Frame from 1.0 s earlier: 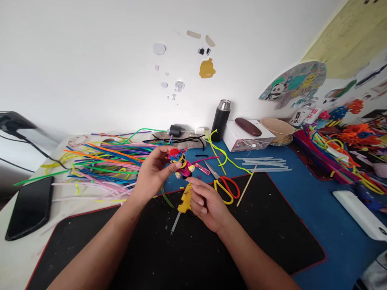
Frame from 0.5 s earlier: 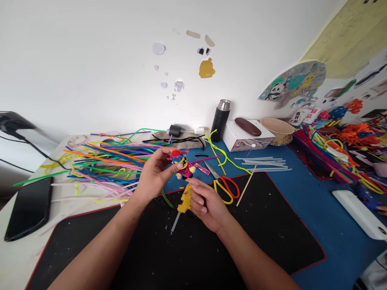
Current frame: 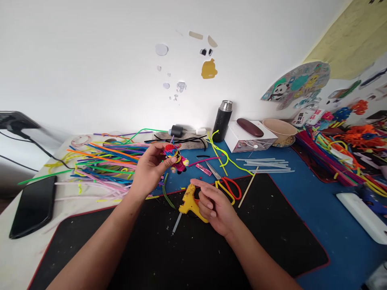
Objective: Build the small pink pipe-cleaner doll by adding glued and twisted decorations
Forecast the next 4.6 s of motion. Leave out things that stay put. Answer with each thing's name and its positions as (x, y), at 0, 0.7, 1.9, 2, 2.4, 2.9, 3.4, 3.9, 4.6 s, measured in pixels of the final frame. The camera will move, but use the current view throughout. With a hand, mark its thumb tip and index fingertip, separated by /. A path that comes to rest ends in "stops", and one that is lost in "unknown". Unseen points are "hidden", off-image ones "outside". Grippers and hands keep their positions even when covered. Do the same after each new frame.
small pink pipe-cleaner doll: (177, 160) (181, 164) (164, 153) (158, 152) (155, 151) (173, 161) (182, 166) (182, 165) (185, 166)
left hand: (178, 158)/(171, 148) (184, 162)/(181, 154) (158, 148)/(161, 145) (156, 147)/(161, 141) (156, 148)/(161, 136) (168, 155)/(172, 149) (177, 159)/(180, 156) (175, 158)/(176, 155) (179, 160)/(177, 156)
right hand: (201, 187)/(191, 181) (216, 186)/(210, 182) (210, 187)/(202, 185) (206, 186)/(199, 184) (194, 183)/(187, 182) (190, 175)/(183, 176) (192, 173)/(190, 180) (192, 175)/(190, 180) (193, 175)/(195, 180)

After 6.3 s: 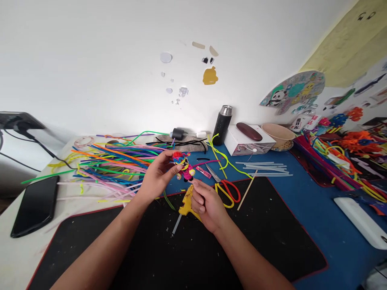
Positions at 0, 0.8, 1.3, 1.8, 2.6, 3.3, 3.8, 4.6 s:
small pink pipe-cleaner doll: (184, 167) (184, 166) (180, 164) (180, 165) (179, 165) (158, 161) (169, 161) (182, 177)
left hand: (183, 167)/(180, 156) (183, 165)/(179, 156) (180, 164)/(174, 154) (180, 164)/(176, 154) (180, 164)/(176, 154) (156, 157)/(162, 147) (164, 153)/(160, 150) (183, 168)/(183, 161)
right hand: (193, 182)/(194, 185) (194, 183)/(192, 183) (195, 181)/(188, 177) (194, 182)/(188, 177) (193, 182)/(187, 178) (197, 184)/(189, 182) (198, 185)/(190, 183) (191, 185)/(192, 192)

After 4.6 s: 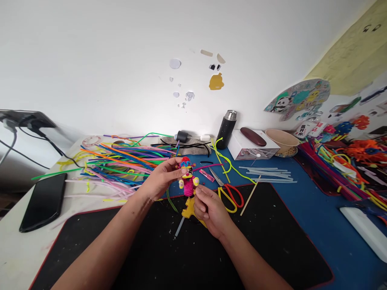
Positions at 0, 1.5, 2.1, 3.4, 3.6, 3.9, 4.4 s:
left hand: (189, 170)/(188, 164) (186, 169)/(185, 164) (182, 166)/(181, 163) (188, 170)/(184, 166) (187, 169)/(185, 164) stops
right hand: (196, 188)/(196, 195) (195, 189)/(189, 189) (223, 188)/(217, 194) (211, 172)/(210, 176) (212, 164)/(210, 164) (210, 162)/(209, 161) (211, 149)/(210, 148)

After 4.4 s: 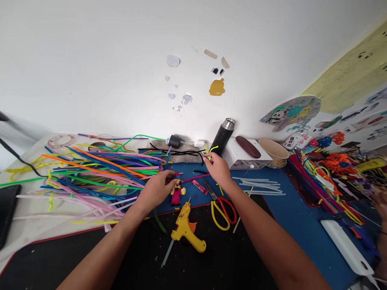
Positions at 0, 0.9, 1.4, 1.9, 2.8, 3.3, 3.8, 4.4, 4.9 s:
black pipe cleaner: (184, 152) (179, 151) (179, 151) (183, 152) (213, 168) (208, 169) (205, 201) (190, 228) (182, 249)
left hand: (177, 180)/(176, 176) (178, 175)/(178, 179) (176, 172)/(176, 179) (175, 169)/(177, 163) (192, 163)/(192, 165) (181, 190)/(177, 193) (175, 218)/(178, 211) (158, 216)/(155, 216) (176, 212)/(171, 216)
right hand: (205, 158)/(204, 157) (199, 155)/(198, 152) (198, 157)/(196, 158) (203, 160)/(202, 163) (235, 184)/(235, 188) (232, 190)/(223, 191) (210, 198)/(199, 201) (209, 203)/(201, 216) (184, 228)/(187, 246)

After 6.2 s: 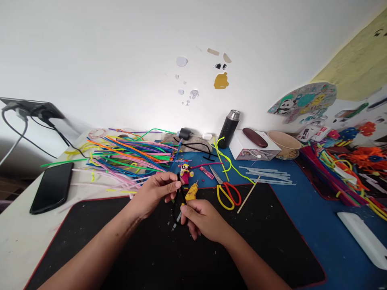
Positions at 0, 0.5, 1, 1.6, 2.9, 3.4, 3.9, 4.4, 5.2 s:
black pipe cleaner: (181, 201) (182, 192) (178, 189) (179, 189) (183, 195) (183, 198) (181, 197) (181, 198) (175, 190)
left hand: (183, 184)/(179, 186) (174, 174)/(167, 179) (172, 175)/(166, 180) (169, 181)/(166, 181) (184, 193)/(181, 196) (186, 194)/(180, 200) (184, 191)/(184, 195) (182, 195)/(181, 202) (164, 178)/(163, 185)
right hand: (180, 205)/(183, 223) (177, 207)/(181, 184) (182, 199)/(181, 189) (191, 196)/(191, 210) (187, 197)/(183, 203) (185, 195)/(184, 205) (181, 197)/(182, 207) (181, 199)/(184, 213) (186, 199)/(183, 207)

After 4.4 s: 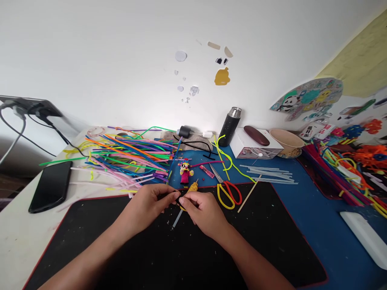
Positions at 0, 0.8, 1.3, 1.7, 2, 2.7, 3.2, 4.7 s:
black pipe cleaner: (180, 197) (174, 190) (176, 189) (174, 189) (174, 193) (174, 195) (178, 196) (186, 200)
left hand: (182, 195)/(181, 202) (163, 177)/(162, 184) (156, 178)/(157, 182) (154, 181)/(154, 186) (157, 184)/(158, 189) (159, 186)/(159, 190) (160, 189)/(161, 193) (180, 206)/(188, 195)
right hand: (181, 199)/(184, 213) (186, 199)/(182, 207) (196, 188)/(194, 199) (199, 192)/(196, 188) (185, 200)/(185, 186) (185, 201)/(185, 201) (191, 201)/(188, 200) (196, 201)/(191, 202)

